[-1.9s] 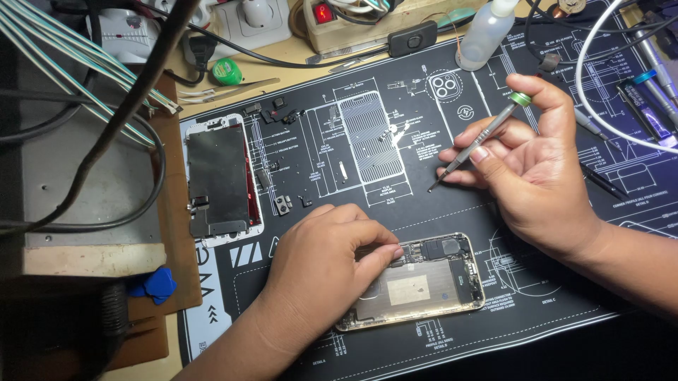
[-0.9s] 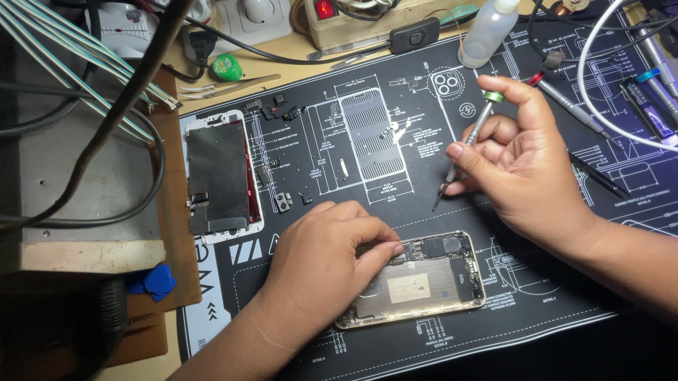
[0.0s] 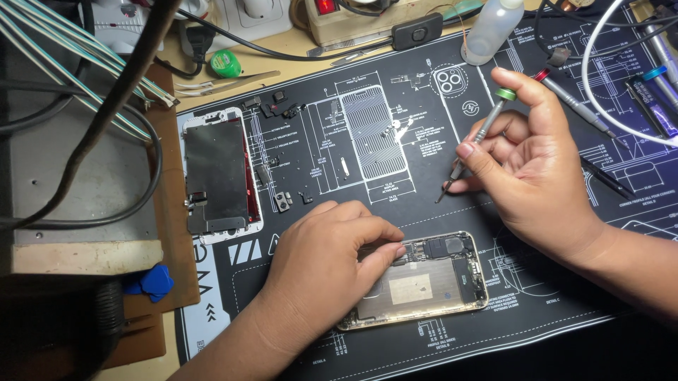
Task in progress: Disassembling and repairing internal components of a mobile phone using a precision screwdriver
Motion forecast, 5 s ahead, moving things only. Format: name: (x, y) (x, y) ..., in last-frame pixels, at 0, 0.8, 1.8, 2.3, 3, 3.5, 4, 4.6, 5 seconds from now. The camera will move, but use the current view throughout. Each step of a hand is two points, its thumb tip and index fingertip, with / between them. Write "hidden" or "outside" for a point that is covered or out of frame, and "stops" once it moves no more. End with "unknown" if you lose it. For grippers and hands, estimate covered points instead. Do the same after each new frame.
green-capped precision screwdriver: (474, 143) (475, 150) (479, 150) (479, 140) (484, 135) (485, 135) (491, 141) (478, 236) (472, 234)
left hand: (398, 248)/(399, 239) (396, 249)/(420, 218) (398, 250)/(416, 219) (398, 250)/(415, 219) (400, 250)/(414, 218) (399, 249)/(413, 219) (400, 249)/(413, 222) (399, 247)/(407, 246) (399, 246)/(408, 245)
right hand: (462, 151)/(494, 75) (455, 154)/(492, 86) (452, 153)/(496, 89) (477, 140)/(504, 73) (480, 134)/(513, 69) (480, 133)/(515, 70) (483, 141)/(528, 73) (459, 254)/(505, 211) (457, 251)/(500, 209)

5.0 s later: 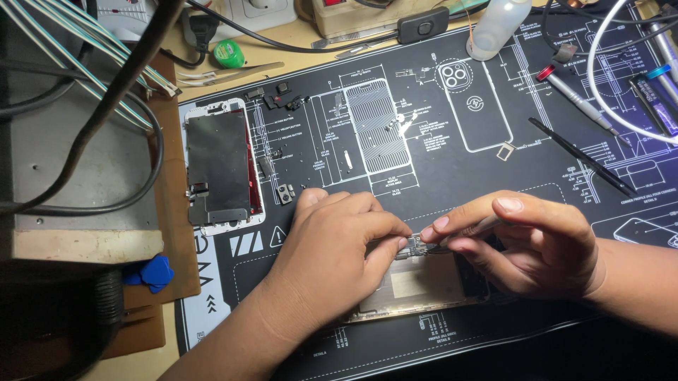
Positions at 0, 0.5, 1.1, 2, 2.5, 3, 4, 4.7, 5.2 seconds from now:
green-capped precision screwdriver: (477, 228) (471, 231) (468, 263) (468, 259) (461, 256) (459, 251) (526, 182) (497, 196) (346, 121)
left hand: (402, 240)/(410, 240) (400, 240)/(409, 242) (403, 241)/(409, 240) (403, 241)/(410, 241) (406, 252)/(405, 242) (406, 253)/(401, 244) (384, 249)/(367, 258) (275, 166)/(267, 214) (225, 183)/(194, 252)
right hand: (460, 245)/(506, 202) (450, 248)/(498, 210) (475, 280)/(447, 254) (475, 276)/(475, 272) (469, 272)/(464, 268) (460, 257)/(479, 257) (509, 189)/(642, 157) (478, 207)/(501, 134) (340, 139)/(354, 70)

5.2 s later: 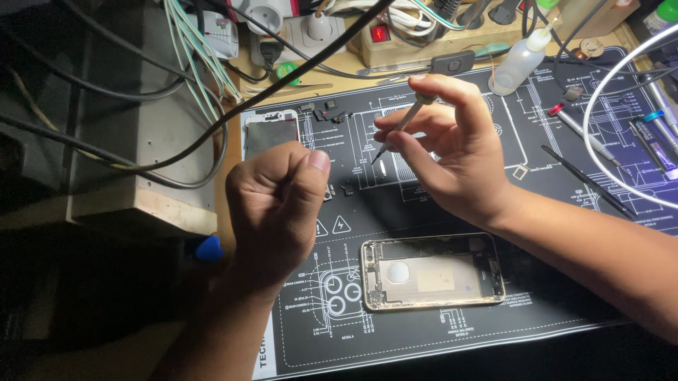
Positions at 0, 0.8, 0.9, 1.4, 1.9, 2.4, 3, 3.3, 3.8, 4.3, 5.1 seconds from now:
green-capped precision screwdriver: (402, 126) (398, 122) (423, 130) (432, 142) (432, 140) (495, 213) (468, 231) (465, 232) (446, 238) (444, 244) (476, 220)
left hand: (320, 157)/(287, 208) (337, 150)/(327, 183) (359, 179)/(365, 165) (366, 214)/(375, 216) (363, 210)/(372, 213) (388, 237)/(365, 242) (397, 241)/(367, 242) (396, 241)/(366, 242) (396, 242)/(368, 242) (396, 242)/(366, 243) (361, 240)/(343, 254)
right hand: (393, 140)/(415, 87) (394, 133)/(419, 87) (418, 136)/(446, 80) (429, 140)/(453, 90) (428, 140)/(449, 90) (480, 226)/(522, 197) (463, 243)/(490, 216) (460, 243)/(484, 220) (462, 248)/(461, 229) (438, 256)/(458, 237) (469, 229)/(511, 206)

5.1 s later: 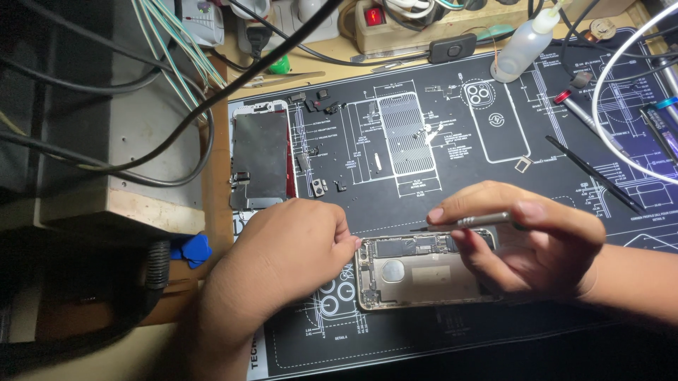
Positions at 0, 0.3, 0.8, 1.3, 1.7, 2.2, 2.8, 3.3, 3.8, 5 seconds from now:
green-capped precision screwdriver: (471, 221) (409, 127) (382, 113) (378, 117) (378, 117) (450, 155) (449, 155) (450, 154) (441, 157) (413, 232)
left hand: (352, 238)/(334, 253) (331, 257)/(320, 266) (330, 262)/(308, 270) (332, 261)/(314, 263) (331, 262)/(316, 263) (329, 261)/(315, 265) (330, 259)/(310, 271) (331, 261)/(311, 270) (331, 259)/(310, 271) (358, 249)/(310, 267)
right hand: (464, 230)/(509, 207) (400, 143)/(434, 81) (375, 126)/(401, 82) (372, 130)/(397, 92) (372, 130)/(399, 93) (445, 167)/(478, 105) (445, 157)/(469, 99) (444, 153)/(469, 95) (433, 156)/(453, 99) (409, 240)/(435, 217)

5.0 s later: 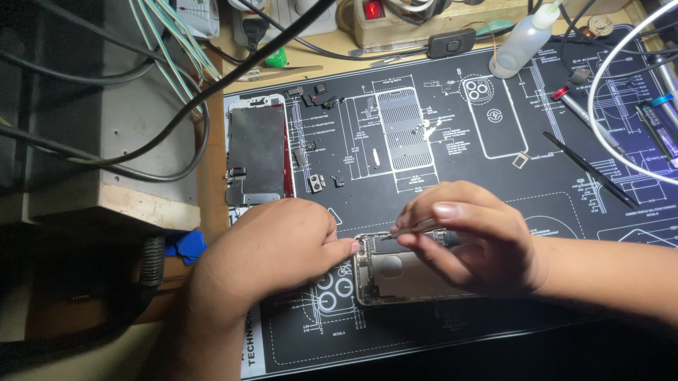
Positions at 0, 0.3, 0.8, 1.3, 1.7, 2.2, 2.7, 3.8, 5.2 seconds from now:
green-capped precision screwdriver: (416, 228) (397, 225) (395, 213) (386, 227) (383, 233) (382, 235) (389, 224) (461, 221) (389, 209)
small metal camera bracket with two holes: (317, 182) (317, 182) (317, 182) (317, 182) (317, 182) (317, 182) (317, 182) (339, 195) (366, 226)
left hand: (359, 245)/(310, 263) (357, 247)/(315, 263) (359, 245)/(316, 260) (361, 246)/(317, 258) (357, 248)/(318, 261) (359, 247)/(321, 260) (297, 189)/(300, 188) (343, 207)/(335, 209) (361, 230)/(364, 226)
right hand: (412, 236)/(440, 212) (391, 232)/(404, 207) (385, 223)/(402, 188) (382, 238)/(390, 212) (391, 237)/(377, 218) (376, 251)/(376, 227) (382, 247)/(376, 228) (437, 208)/(444, 190) (378, 222)/(381, 229)

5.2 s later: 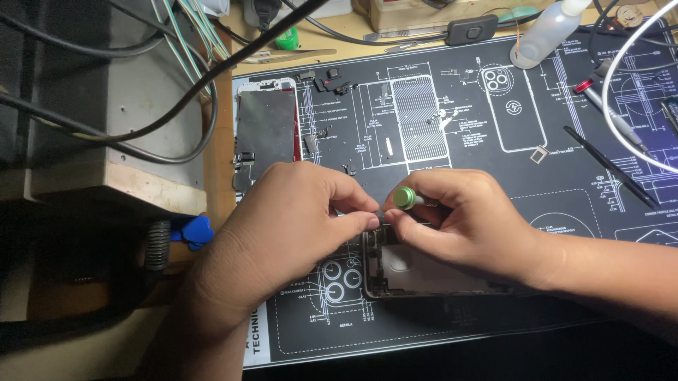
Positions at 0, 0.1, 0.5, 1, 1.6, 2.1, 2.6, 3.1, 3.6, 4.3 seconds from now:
green-capped precision screwdriver: (403, 200) (420, 200) (444, 178) (434, 211) (425, 270) (417, 271) (423, 263) (422, 264) (421, 271) (421, 273)
small metal camera bracket with two holes: (378, 217) (372, 224) (380, 235) stops
left hand: (374, 221)/(376, 217) (364, 219)/(372, 219) (370, 235)/(372, 236) (374, 231)/(370, 233) (368, 233)/(367, 230) (367, 232)/(369, 232) (372, 235)/(369, 232) (372, 234)/(368, 232) (362, 231)/(367, 233) (369, 231)/(368, 232)
right hand: (390, 213)/(393, 221) (404, 202)/(403, 200) (428, 181)/(428, 180) (426, 215)/(418, 205) (421, 255)/(381, 241) (409, 279)/(381, 243) (408, 265)/(377, 235) (410, 262)/(380, 233) (412, 270)/(373, 241) (412, 262)/(376, 240)

